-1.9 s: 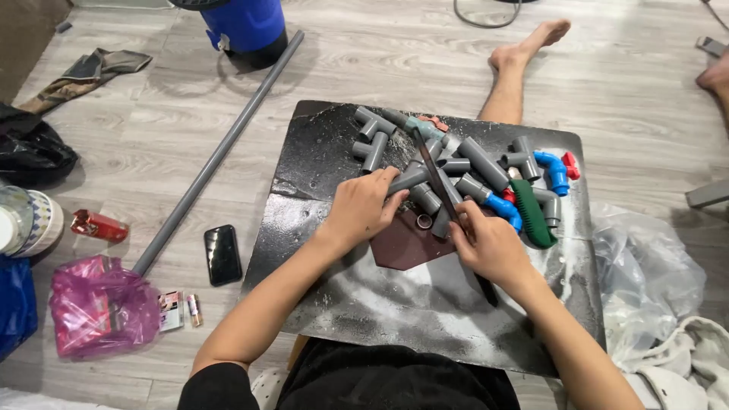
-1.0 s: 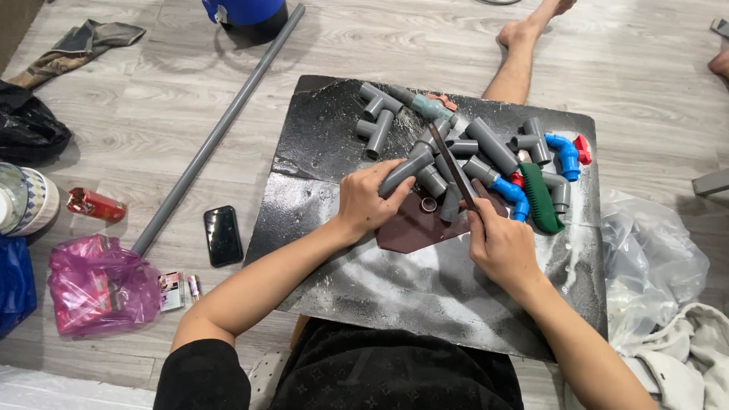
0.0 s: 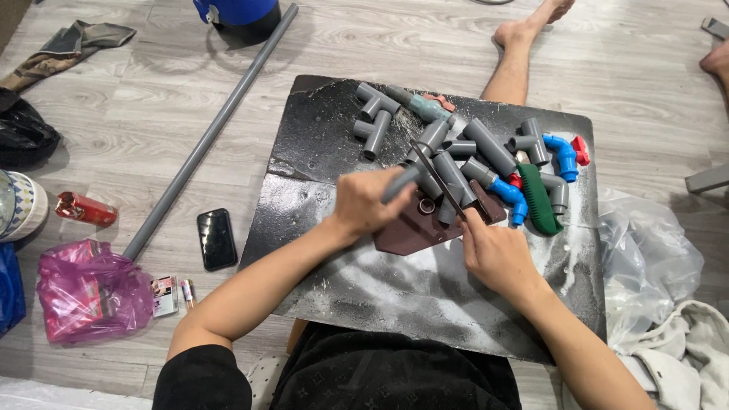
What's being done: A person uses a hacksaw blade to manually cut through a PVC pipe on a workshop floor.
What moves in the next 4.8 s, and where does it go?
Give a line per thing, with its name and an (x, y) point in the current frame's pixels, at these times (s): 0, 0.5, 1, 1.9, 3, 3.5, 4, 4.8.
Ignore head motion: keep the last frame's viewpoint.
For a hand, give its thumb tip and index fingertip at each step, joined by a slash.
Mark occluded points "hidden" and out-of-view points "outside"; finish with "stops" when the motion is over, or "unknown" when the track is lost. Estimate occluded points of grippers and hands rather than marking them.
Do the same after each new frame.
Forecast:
short gray PVC pipe: (402, 182) (414, 201) (405, 194) (415, 209) (406, 202) (416, 213) (423, 222) (408, 204)
left hand: (414, 187)/(404, 180) (421, 207)/(410, 197) (415, 199)/(405, 186) (424, 215)/(410, 198) (415, 205)/(401, 189) (425, 216)/(413, 202) (428, 226)/(418, 213) (419, 204)/(408, 188)

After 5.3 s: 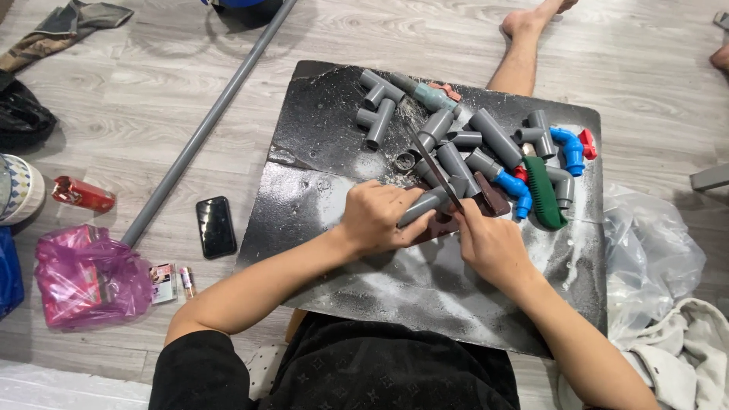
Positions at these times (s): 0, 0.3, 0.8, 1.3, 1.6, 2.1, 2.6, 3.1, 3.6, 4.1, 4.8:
short gray PVC pipe: (420, 206) (416, 198) (409, 194) (406, 187) (406, 190) (421, 209) (413, 204) (410, 199) (422, 215) (404, 189) (423, 218)
left hand: (427, 212)/(418, 193) (422, 201)/(411, 189) (422, 195)/(410, 185) (414, 186)/(401, 175) (413, 190)/(404, 177) (428, 215)/(418, 197) (420, 204)/(409, 189) (419, 199)/(408, 184) (426, 218)/(416, 200) (411, 188)/(399, 175) (429, 222)/(419, 204)

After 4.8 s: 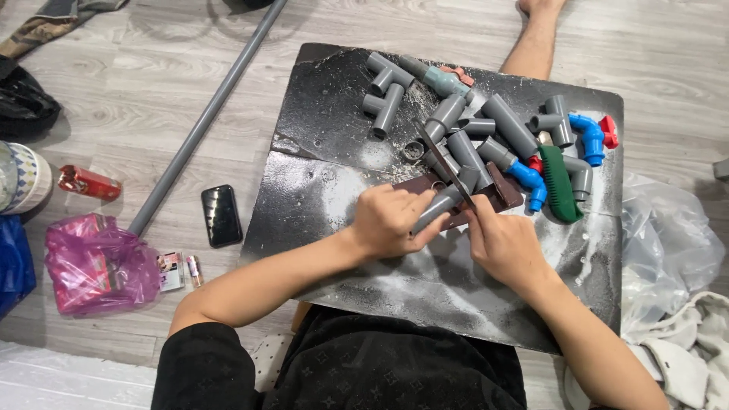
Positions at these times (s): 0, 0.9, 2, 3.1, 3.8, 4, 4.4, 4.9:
short gray PVC pipe: (434, 211) (434, 208) (434, 210) (432, 206) (417, 186) (427, 199) stops
left hand: (440, 215)/(430, 195) (439, 212)/(429, 193) (439, 215)/(429, 198) (437, 211)/(428, 195) (428, 188)/(418, 174) (435, 204)/(423, 187) stops
right hand: (474, 211)/(469, 213) (466, 211)/(471, 211) (471, 212)/(470, 213) (460, 220)/(469, 216) stops

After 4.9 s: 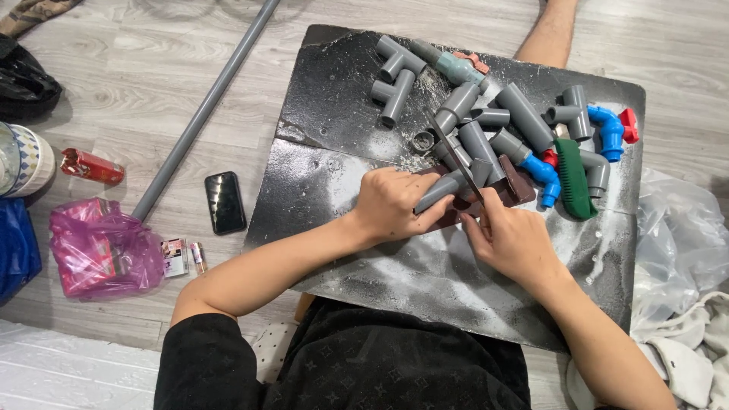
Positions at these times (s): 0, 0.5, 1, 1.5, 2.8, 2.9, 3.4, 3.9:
short gray PVC pipe: (439, 192) (432, 182) (437, 193) (436, 189) (426, 175) (435, 189) (437, 198) (439, 204)
left hand: (447, 198)/(436, 180) (441, 187)/(428, 170) (445, 199)/(434, 184) (443, 195)/(431, 177) (436, 179)/(424, 163) (442, 195)/(431, 176) (445, 203)/(436, 186) (446, 210)/(438, 191)

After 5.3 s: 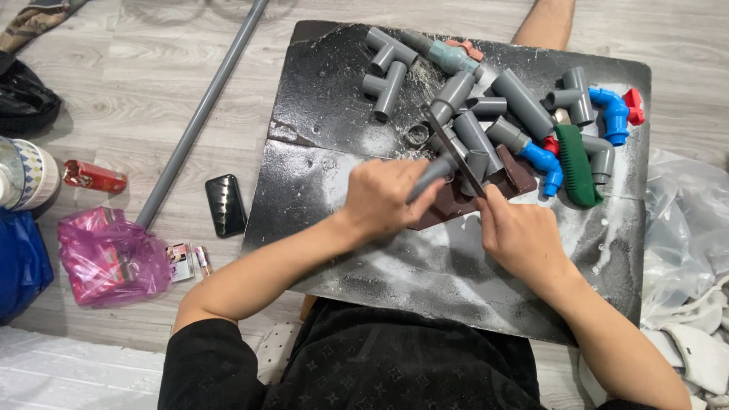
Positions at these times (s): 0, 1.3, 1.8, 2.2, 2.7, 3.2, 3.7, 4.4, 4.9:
short gray PVC pipe: (431, 179) (422, 193) (421, 190) (421, 190) (425, 202) (425, 203) (419, 201) (420, 198) (424, 195)
hacksaw blade: (461, 163) (459, 170) (438, 177) (440, 180) (435, 179) (433, 181) (435, 188) (429, 182) (436, 187)
left hand: (436, 183)/(424, 167) (425, 201)/(408, 186) (424, 197)/(408, 183) (425, 198)/(409, 184) (427, 210)/(411, 200) (427, 212)/(412, 202) (420, 209)/(407, 197) (422, 206)/(408, 196) (424, 203)/(410, 192)
right hand: (482, 202)/(494, 209) (483, 218)/(466, 170) (478, 229)/(449, 185) (480, 230)/(450, 188) (473, 225)/(440, 184) (473, 225)/(440, 186) (472, 232)/(440, 194) (467, 230)/(437, 189) (471, 235)/(438, 191)

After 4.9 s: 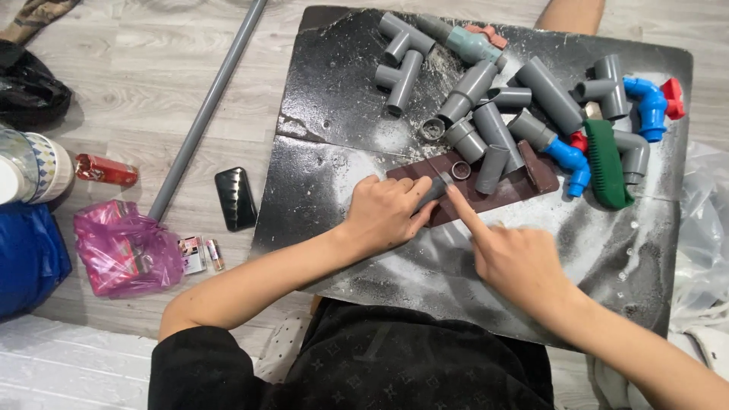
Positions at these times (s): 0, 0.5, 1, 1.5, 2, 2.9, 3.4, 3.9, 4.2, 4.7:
hacksaw blade: (445, 182) (442, 182) (440, 172) (450, 191) (443, 176) (434, 159) (437, 162) (436, 160) (456, 183) (450, 168)
left hand: (432, 199)/(418, 187) (431, 201)/(417, 192) (429, 199)/(415, 190) (427, 198)/(413, 189) (430, 198)/(418, 190) (432, 199)/(422, 187) (434, 202)/(430, 181) (434, 204)/(432, 184) (436, 201)/(424, 188) (436, 189)/(422, 174)
right hand: (483, 234)/(447, 187) (483, 230)/(446, 185) (479, 220)/(443, 178) (494, 245)/(454, 196) (482, 227)/(449, 180) (471, 207)/(440, 166) (475, 211)/(440, 166) (474, 208)/(438, 167) (498, 228)/(464, 187) (484, 220)/(454, 179)

